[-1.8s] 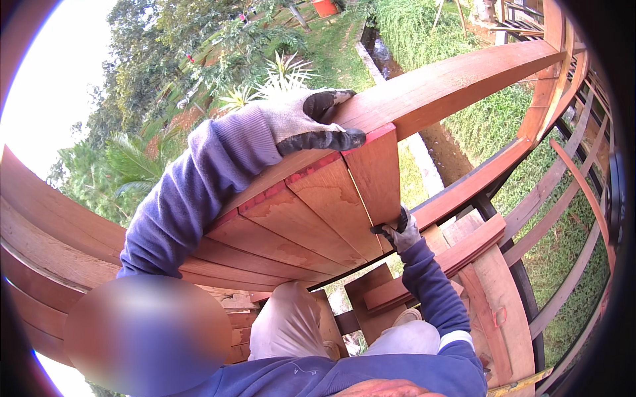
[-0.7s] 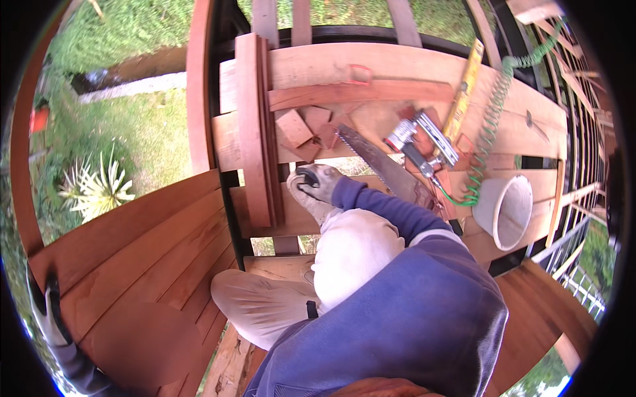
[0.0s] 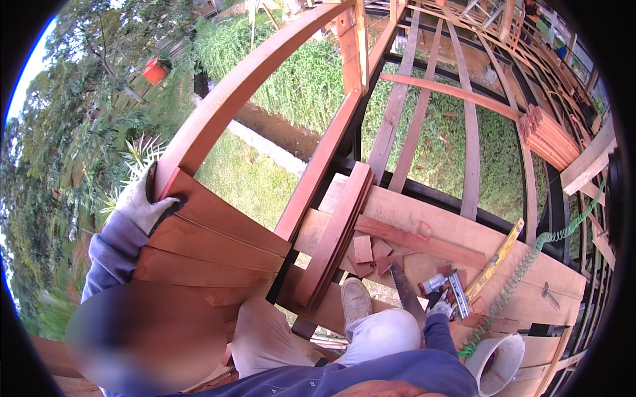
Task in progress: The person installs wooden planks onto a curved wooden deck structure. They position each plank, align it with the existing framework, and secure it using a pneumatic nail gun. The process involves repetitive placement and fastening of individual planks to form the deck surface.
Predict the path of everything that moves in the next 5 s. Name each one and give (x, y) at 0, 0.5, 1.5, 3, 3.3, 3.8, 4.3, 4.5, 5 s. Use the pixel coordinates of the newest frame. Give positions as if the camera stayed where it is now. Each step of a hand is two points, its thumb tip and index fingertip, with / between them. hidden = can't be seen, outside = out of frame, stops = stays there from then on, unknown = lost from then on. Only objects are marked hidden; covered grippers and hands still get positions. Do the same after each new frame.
pneumatic nail gun with green hose: (443, 291) (456, 283) (374, 301) (256, 238) (265, 239) (263, 238) (312, 222) (326, 245) (305, 298)
wooden plank with red end: (227, 216) (208, 185) (183, 209) (181, 198) (181, 197) (182, 197) (181, 198) (185, 194) (185, 194)
left hand: (172, 202)/(154, 162) (180, 213)/(151, 167) (183, 225)/(161, 184) (185, 213)/(158, 174) (185, 212)/(158, 172) (186, 211)/(159, 172) (186, 207)/(162, 170) (166, 186)/(161, 175) (166, 190)/(153, 168)
right hand: (431, 307)/(450, 289) (447, 289)/(460, 266) (384, 330)/(387, 303) (273, 232)/(255, 231) (275, 235)/(260, 232) (273, 233)/(263, 231) (318, 259)/(326, 251) (333, 281)/(343, 268) (322, 304)/(322, 288)

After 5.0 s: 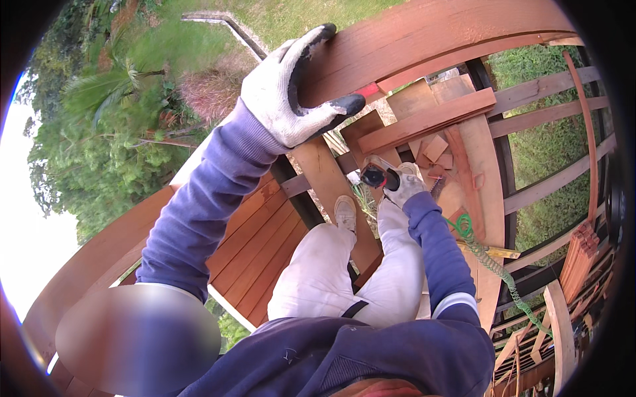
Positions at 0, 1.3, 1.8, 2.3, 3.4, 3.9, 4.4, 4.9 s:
pneumatic nail gun with green hose: (381, 177) (401, 134) (400, 124) (399, 124) (390, 143) (371, 211) (391, 216) (465, 181)
left hand: (348, 97)/(325, 34) (329, 84)/(331, 32) (332, 88)/(323, 22) (331, 84)/(329, 30) (301, 34)/(287, 28) (314, 51)/(276, 41) (297, 42)/(292, 12) (304, 82)/(305, 37)
right hand: (387, 187)/(395, 172) (403, 135)/(401, 131) (401, 126)/(398, 122) (402, 126)/(399, 122) (400, 144)/(401, 128) (376, 175)/(377, 158) (388, 179)/(405, 160) (456, 176)/(473, 171)

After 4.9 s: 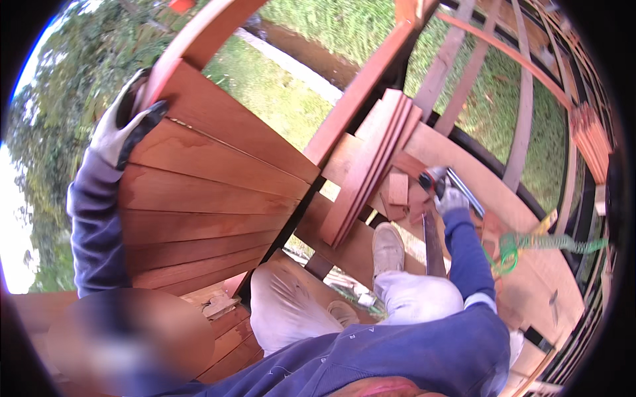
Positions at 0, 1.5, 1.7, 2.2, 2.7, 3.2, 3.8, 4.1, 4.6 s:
wooden plank with pale pink end: hidden (346, 163) (333, 141) (302, 11) (308, 66) (264, 87) (264, 87) (255, 89) (253, 89)
left hand: (151, 104)/(150, 72) (149, 86)/(154, 89) (161, 75)/(165, 77) (159, 80)/(158, 65) (200, 30)/(203, 38) (191, 41)/(202, 27) (197, 59)/(203, 25) (198, 55)/(204, 25) (197, 53)/(202, 23)
right hand: (437, 199)/(448, 178) (350, 194)/(316, 178) (343, 141)/(299, 112) outside (292, 39)/(291, 23) (259, 68)/(254, 61) (262, 69)/(257, 64) (262, 68)/(256, 65) (256, 70)/(251, 67)

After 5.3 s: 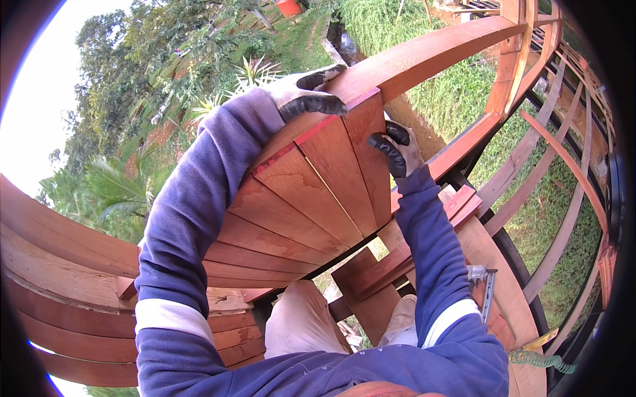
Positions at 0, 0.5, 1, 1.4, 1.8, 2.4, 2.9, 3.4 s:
pneumatic nail gun with green hose: (483, 284) (483, 284) (483, 284) (483, 284) (483, 284) (479, 284) (483, 277) (513, 185)
wooden plank with pale pink end: (369, 157) (370, 156) (369, 156) (374, 156) (373, 157) (360, 163) (382, 167) (380, 165)
left hand: (334, 95)/(339, 81) (328, 88)/(347, 87) (346, 109)/(338, 72) (353, 127)/(334, 66) (331, 113)/(323, 69) (296, 99)/(303, 70) (336, 117)/(327, 64) (358, 121)/(334, 68)
right hand: (375, 138)/(370, 130) (377, 138)/(371, 127) (374, 137)/(368, 130) (377, 134)/(369, 124) (387, 130)/(381, 115) (461, 294)/(484, 286) (478, 294)/(490, 287) (496, 221)/(511, 200)

